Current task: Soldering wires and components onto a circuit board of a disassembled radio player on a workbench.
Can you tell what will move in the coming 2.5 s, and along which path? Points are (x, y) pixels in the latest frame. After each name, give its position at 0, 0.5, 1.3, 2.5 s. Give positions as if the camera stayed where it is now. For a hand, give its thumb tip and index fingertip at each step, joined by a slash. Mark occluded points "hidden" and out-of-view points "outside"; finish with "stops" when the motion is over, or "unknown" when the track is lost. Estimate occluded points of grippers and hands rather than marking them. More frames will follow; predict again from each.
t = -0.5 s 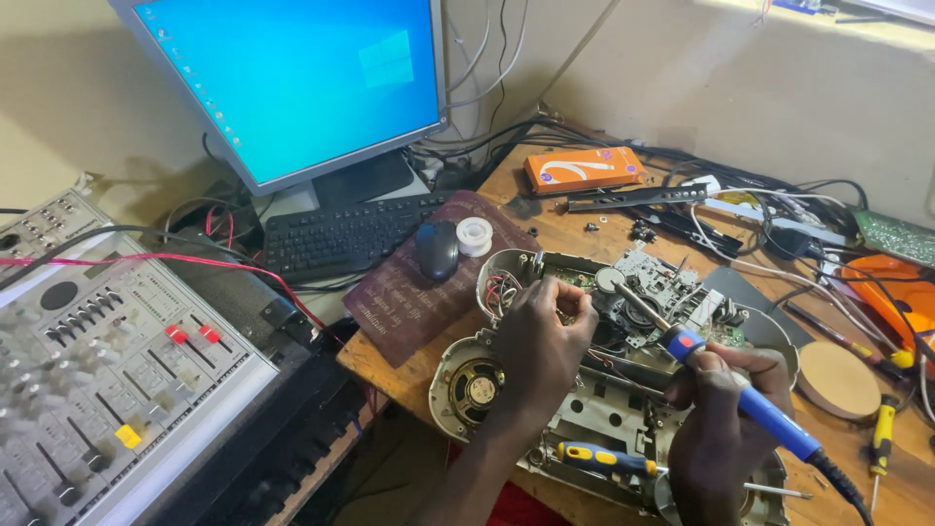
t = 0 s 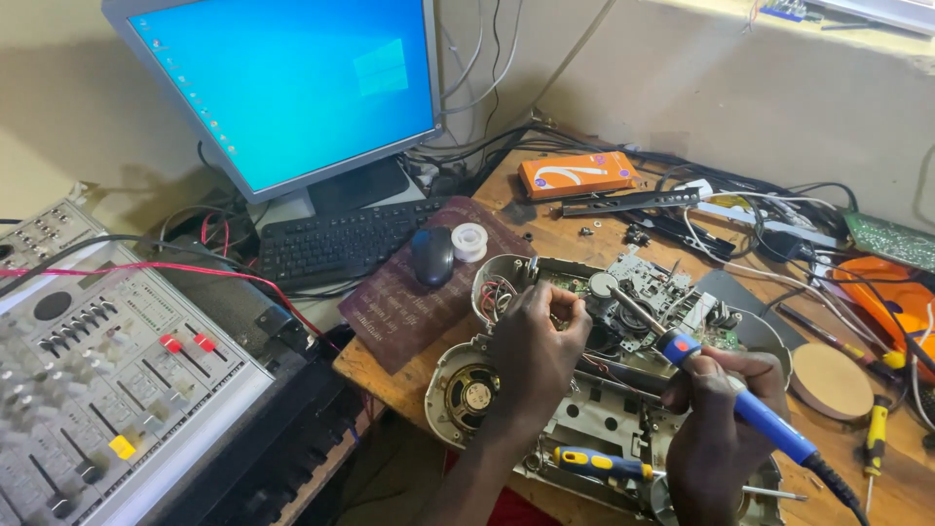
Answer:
blue soldering iron: (723, 387) (728, 389) (750, 390) (787, 418)
left hand: (575, 304)/(569, 310) (575, 305)/(569, 312) (607, 311)/(591, 279) (601, 315)/(600, 311)
right hand: (701, 357)/(703, 365) (708, 361)/(712, 364) (728, 367)/(733, 369) (769, 393)/(771, 389)

